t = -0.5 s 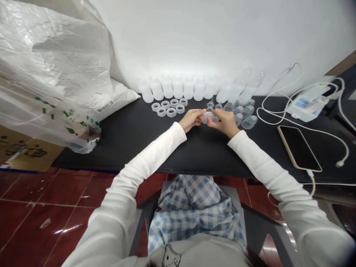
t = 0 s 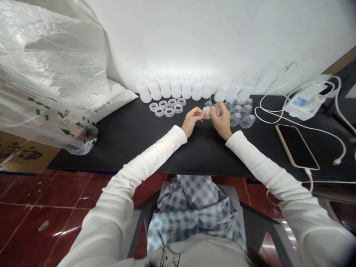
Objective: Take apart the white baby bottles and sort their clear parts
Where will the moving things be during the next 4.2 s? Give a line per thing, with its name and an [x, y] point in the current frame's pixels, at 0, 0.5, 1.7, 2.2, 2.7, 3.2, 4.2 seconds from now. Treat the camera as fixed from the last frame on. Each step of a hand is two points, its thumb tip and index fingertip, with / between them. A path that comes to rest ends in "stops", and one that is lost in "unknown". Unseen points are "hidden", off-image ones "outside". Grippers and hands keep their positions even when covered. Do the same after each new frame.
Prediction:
clear dome cap: [216, 111] [210, 120] [258, 115] [254, 118] stops
translucent screw ring: [207, 113] [202, 120] [195, 113] [195, 112] [200, 112] [194, 116] [148, 114]
left hand: [207, 111]/[201, 116] [207, 112]/[200, 116] [194, 106]/[191, 111] [194, 105]/[192, 111] [201, 105]/[196, 109] [192, 101]/[193, 114] [157, 112]/[148, 112]
right hand: [210, 105]/[214, 113] [202, 122]/[209, 121] [257, 109]/[266, 111] [258, 100]/[263, 105] [202, 116]/[206, 115] [202, 119]/[204, 121] [203, 115]/[208, 116]

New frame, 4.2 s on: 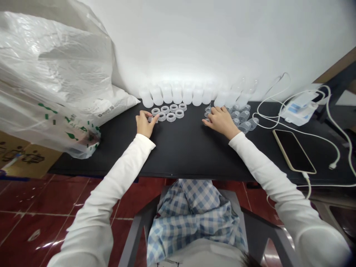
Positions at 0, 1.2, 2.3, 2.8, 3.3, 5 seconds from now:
white baby bottle: [233, 98] [236, 91] [193, 122] [189, 119] stops
clear dome cap: [241, 82] hidden [215, 122] [209, 120] stops
translucent screw ring: hidden hidden [207, 123] [201, 120] stops
left hand: [158, 116]/[150, 116] [167, 121]/[165, 117] [189, 107]/[187, 119] [181, 109]/[181, 117] [180, 108]/[180, 116] unknown
right hand: [204, 120]/[208, 121] [240, 78]/[245, 70] [208, 119]/[211, 120] [205, 128]/[204, 116] [204, 127]/[202, 123] [201, 125]/[202, 117]

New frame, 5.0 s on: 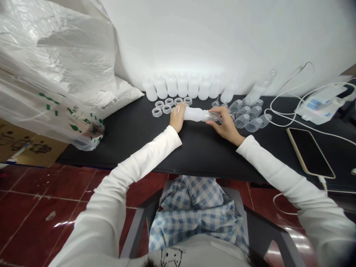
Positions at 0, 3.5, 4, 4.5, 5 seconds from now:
translucent screw ring: [206, 116] [209, 116] [209, 116] [213, 114] [211, 113]
right hand: [207, 121]/[208, 112] [204, 123]/[207, 114] [214, 117]/[206, 116] [215, 113]/[210, 107] [211, 117]/[208, 110]

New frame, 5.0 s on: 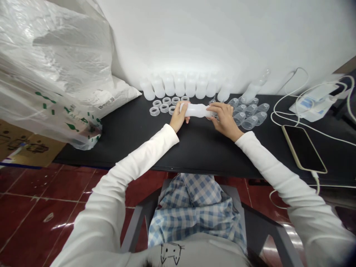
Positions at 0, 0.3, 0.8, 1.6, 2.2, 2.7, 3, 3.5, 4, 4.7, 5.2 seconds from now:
white baby bottle: [194, 110] [194, 111] [192, 109] [197, 90] [256, 48] [244, 77] [239, 83] [234, 86] stops
clear dome cap: [215, 112] [214, 114] [216, 113] [248, 98] [261, 99] [253, 101] [252, 100] [251, 100] [250, 99] [224, 109] [225, 116]
translucent screw ring: [208, 111] [208, 112] [210, 112] [242, 98] [260, 92] [252, 94] [251, 93] [250, 94] [247, 95] [218, 105] [212, 110]
left hand: [188, 100]/[189, 104] [186, 100]/[188, 105] [186, 99]/[186, 102] [203, 92]/[198, 85] [259, 53]/[267, 22] [247, 80]/[249, 61] [240, 85]/[242, 65] [232, 85]/[238, 73] [235, 79]/[239, 76] [217, 109]/[217, 101] [213, 111]/[210, 106]
right hand: [208, 115]/[205, 109] [207, 117]/[206, 105] [206, 117]/[206, 107] [233, 101]/[247, 90] [247, 96]/[267, 86] [241, 98]/[258, 87] [240, 98]/[256, 88] [240, 99]/[255, 88] [239, 99]/[252, 89] [214, 114]/[216, 100] [215, 113]/[215, 114]

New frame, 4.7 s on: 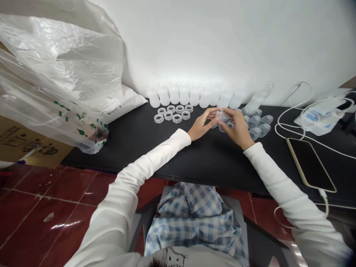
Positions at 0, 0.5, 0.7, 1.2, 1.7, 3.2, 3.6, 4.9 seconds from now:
white baby bottle with clear cap: [257, 101] [257, 101] [257, 101] [257, 101] [257, 101] [257, 101] [257, 101] [205, 120]
clear dome cap: [226, 119] [228, 126] [225, 129] [228, 123] [230, 117] [230, 119] [234, 116] hidden
translucent screw ring: [220, 116] [214, 121] [210, 123] [204, 127] [169, 127] [162, 120] stops
clear silicone nipple: [224, 117] [219, 122] [215, 124] [211, 129] [224, 116] [216, 133] stops
left hand: [219, 120]/[220, 111] [216, 122]/[213, 116] [212, 119]/[210, 118] [204, 113]/[204, 123] [174, 130]/[170, 120] [189, 115]/[191, 106] [187, 113]/[188, 108] [192, 101]/[196, 115]
right hand: [217, 124]/[219, 111] [217, 124]/[218, 124] [215, 124]/[216, 128] [213, 133]/[210, 133] [224, 117]/[225, 110] [221, 121]/[225, 116] [267, 80]/[274, 72] [215, 115]/[215, 111]

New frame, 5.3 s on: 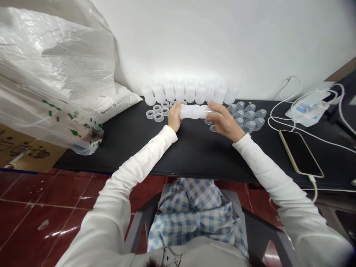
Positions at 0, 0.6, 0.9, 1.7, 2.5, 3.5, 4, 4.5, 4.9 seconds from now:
white baby bottle with clear cap: [196, 112] [196, 112] [198, 113] [196, 112] [199, 113] [205, 115] [197, 112] [198, 114] [197, 112]
left hand: [177, 95]/[184, 109] [177, 99]/[183, 107] [183, 93]/[185, 111] [175, 92]/[184, 108] [181, 100]/[188, 106] [204, 112]/[193, 108] [184, 96]/[184, 113] unknown
right hand: [209, 118]/[203, 117] [204, 118]/[204, 108] [209, 118]/[204, 120] [207, 120]/[203, 114] [211, 113]/[210, 116] [227, 105]/[218, 113] [209, 119]/[206, 113] [207, 121]/[207, 108] [210, 118]/[205, 115]

